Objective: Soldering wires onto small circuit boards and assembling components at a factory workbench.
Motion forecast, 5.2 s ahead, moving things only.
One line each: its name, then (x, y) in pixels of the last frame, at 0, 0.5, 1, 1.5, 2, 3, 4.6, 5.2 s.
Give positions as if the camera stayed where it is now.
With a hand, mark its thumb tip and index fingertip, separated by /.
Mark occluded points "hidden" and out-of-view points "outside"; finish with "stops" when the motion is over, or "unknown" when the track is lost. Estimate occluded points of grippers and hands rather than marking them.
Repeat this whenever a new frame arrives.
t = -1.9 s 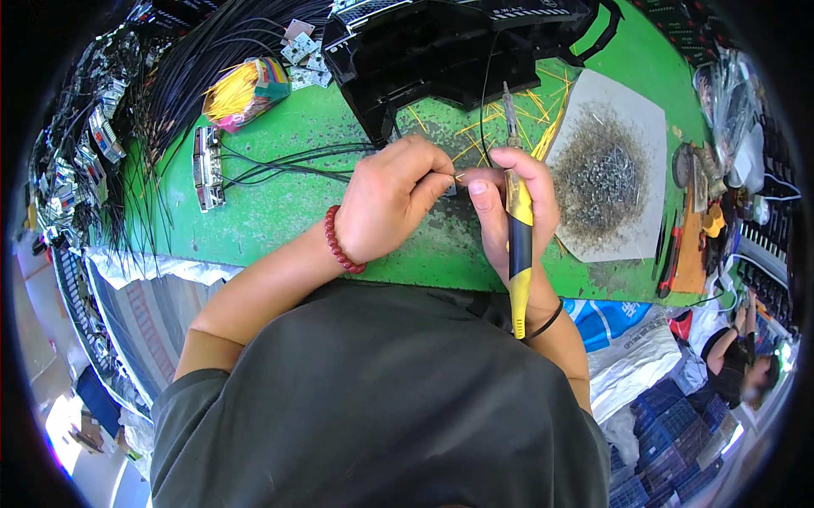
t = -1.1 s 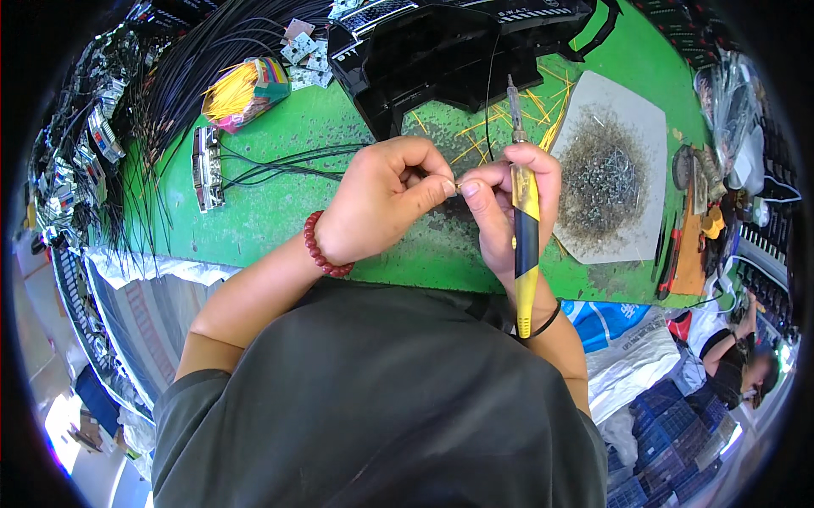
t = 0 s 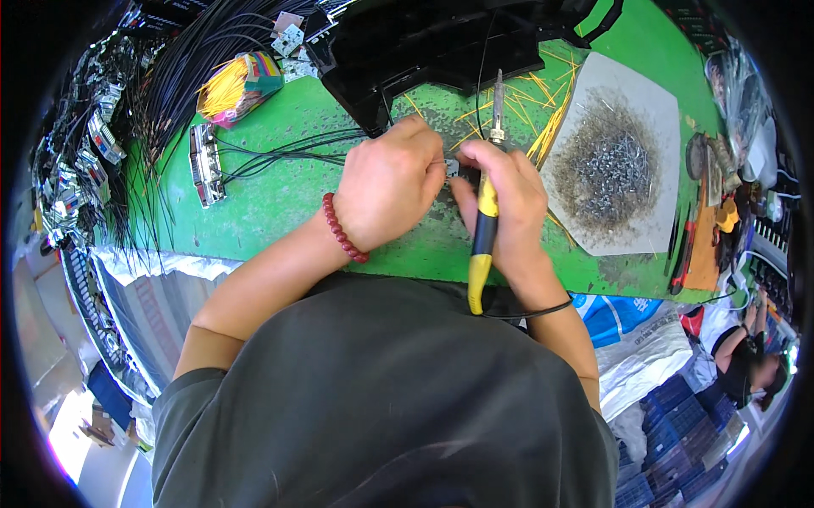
yellow and black soldering iron: (487, 201) (658, 277) (654, 254) (651, 264) (565, 238) (552, 241) stops
left hand: (435, 164)/(431, 163) (422, 161)/(417, 162) (421, 161)/(418, 163) (417, 164)/(413, 165) (431, 163)/(427, 163) (433, 164)/(429, 164) (437, 161)/(431, 160) (440, 160)/(431, 157)
right hand: (464, 180)/(469, 150) (666, 260)/(658, 220) (640, 224)/(650, 222) (636, 239)/(646, 236) (537, 225)/(553, 210) (516, 226)/(540, 210) stops

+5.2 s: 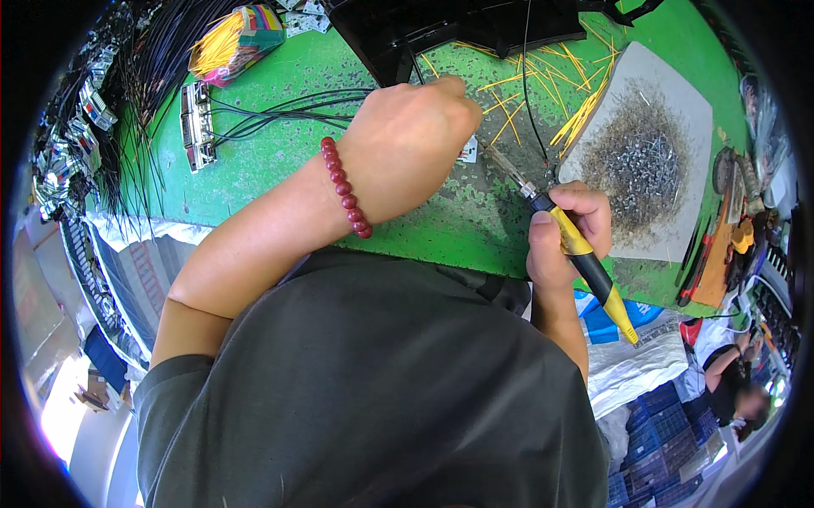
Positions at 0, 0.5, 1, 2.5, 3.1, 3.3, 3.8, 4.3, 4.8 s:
yellow and black soldering iron: (567, 234) (568, 233) (569, 233) (571, 235) (567, 234) (557, 223) (505, 178) (528, 185) (676, 277)
left hand: (456, 134)/(446, 130) (454, 138)/(448, 131) (451, 138)/(451, 131) (451, 137)/(449, 133) (456, 135)/(446, 137) (454, 138)/(447, 137) (457, 138)/(450, 134) (458, 140)/(450, 140) (446, 146)/(439, 148)
right hand: (531, 212)/(557, 200) (532, 214)/(558, 200) (534, 211)/(559, 199) (536, 215)/(562, 200) (531, 212)/(559, 199) (508, 201)/(538, 168) (483, 163)/(481, 131) (495, 152)/(506, 127) (678, 247)/(678, 227)

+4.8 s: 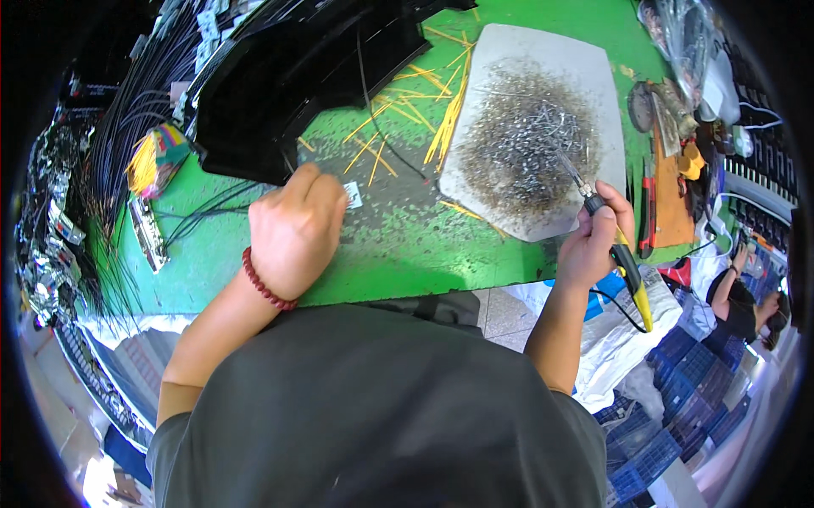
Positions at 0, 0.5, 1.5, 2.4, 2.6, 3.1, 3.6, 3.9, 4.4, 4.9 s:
yellow and black soldering iron: (612, 235) (604, 221) (455, 253) (458, 241) (480, 233) (425, 210) (463, 185) (492, 207) (482, 223) (456, 220)
small white circuit board with wires: (351, 194) (351, 194) (358, 193) (354, 193) (357, 193) (363, 195) (367, 178) (365, 179) (367, 199) hidden
thin black cable: (374, 124) (374, 124) (374, 124) (374, 124) (374, 124) (374, 124) (396, 101) (415, 122) (393, 184) (323, 119)
left hand: (338, 197)/(328, 203) (337, 194)/(329, 199) (341, 197)/(335, 198) (336, 197)/(331, 200) (343, 193)/(336, 195) (342, 206)/(340, 192) (343, 193)/(348, 189) (340, 200)/(346, 194) (375, 182)/(384, 171) (366, 196)/(362, 191)
right hand: (602, 206)/(599, 185) (586, 190)/(598, 188) (419, 244)/(435, 224) (425, 238)/(454, 205) (435, 222)/(450, 186) (384, 188)/(389, 164) (424, 151)/(437, 121) (443, 184)/(472, 146) (421, 201)/(457, 159) (392, 211)/(432, 165)

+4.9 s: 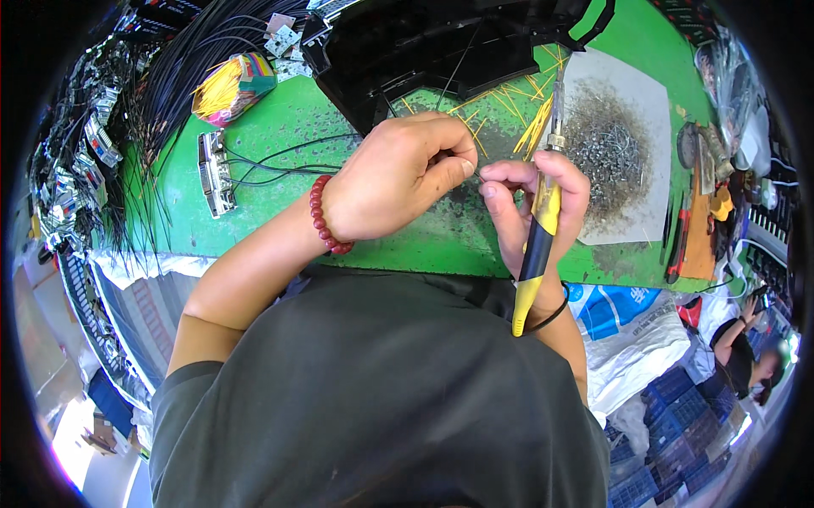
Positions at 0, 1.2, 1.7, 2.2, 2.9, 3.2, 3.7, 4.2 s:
yellow and black soldering iron: (546, 207) (534, 206) (568, 237) (556, 259) (545, 255) (552, 259) stops
thin black cable: (448, 86) (456, 85) (439, 98) (443, 102) stops
left hand: (466, 169)/(462, 163) (467, 172)/(454, 173) (446, 169)/(440, 166) (447, 172)/(445, 165) stops
right hand: (484, 188)/(535, 154) (473, 192)/(511, 158) (558, 231)/(551, 173) (531, 243)/(544, 230) (512, 239)/(530, 224) (524, 246)/(540, 231) (514, 244)/(531, 228) (519, 251)/(537, 233)

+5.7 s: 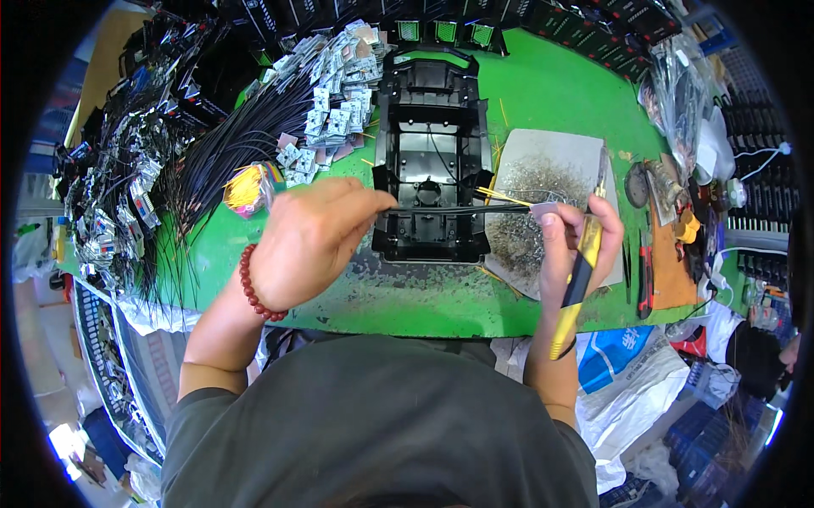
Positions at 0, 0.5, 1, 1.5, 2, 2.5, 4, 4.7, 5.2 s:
yellow and black soldering iron: (588, 248) (594, 276) (597, 306) (527, 269) (481, 283) (459, 301) (449, 293) (410, 274) (398, 264)
black plastic toy car body: (432, 163) (432, 163) (475, 168) (135, 374) (285, 383) (270, 376) hidden hidden hidden
chrome light bar with black wires: hidden (426, 88) (474, 89) (296, 330) (268, 380) hidden hidden hidden hidden
small white circuit board with wires: (544, 212) (555, 235) (302, 373) (194, 417) hidden hidden hidden hidden hidden
thin black cable: (441, 159) (468, 178) hidden hidden hidden hidden hidden hidden hidden
left hand: (368, 216)/(388, 203) (429, 138)/(438, 125) (423, 147)/(410, 149) (124, 365)/(131, 376) (292, 395)/(290, 401) (190, 351)/(182, 353) (399, 250)/(389, 243) (278, 247)/(288, 241) (283, 233)/(289, 225)
right hand: (547, 219)/(593, 200) (558, 244)/(600, 236) (570, 264)/(590, 233) (497, 245)/(511, 207) (450, 259)/(458, 219) (430, 278)/(435, 251) (422, 273)/(434, 258) (394, 264)/(401, 246) (389, 252)/(392, 235)

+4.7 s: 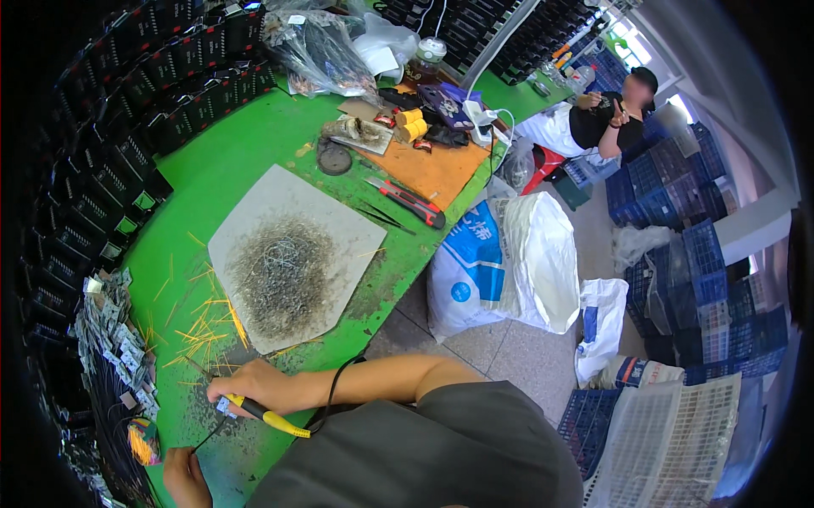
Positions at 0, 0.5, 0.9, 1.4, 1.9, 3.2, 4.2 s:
yellow and black soldering iron: (246, 404) (243, 402) (242, 388) (257, 392) (261, 393) (265, 403) (254, 382)
left hand: (190, 461)/(189, 452) (182, 450)/(178, 443) (133, 444)/(128, 439) (130, 448)/(128, 446) (128, 441)/(128, 443) (185, 422)/(190, 426) (215, 409)/(214, 405)
right hand: (234, 409)/(220, 396) (233, 400)/(219, 391) (230, 396)/(217, 380) (240, 402)/(228, 391) (242, 400)/(232, 390) (237, 405)/(223, 396) (237, 396)/(220, 380)

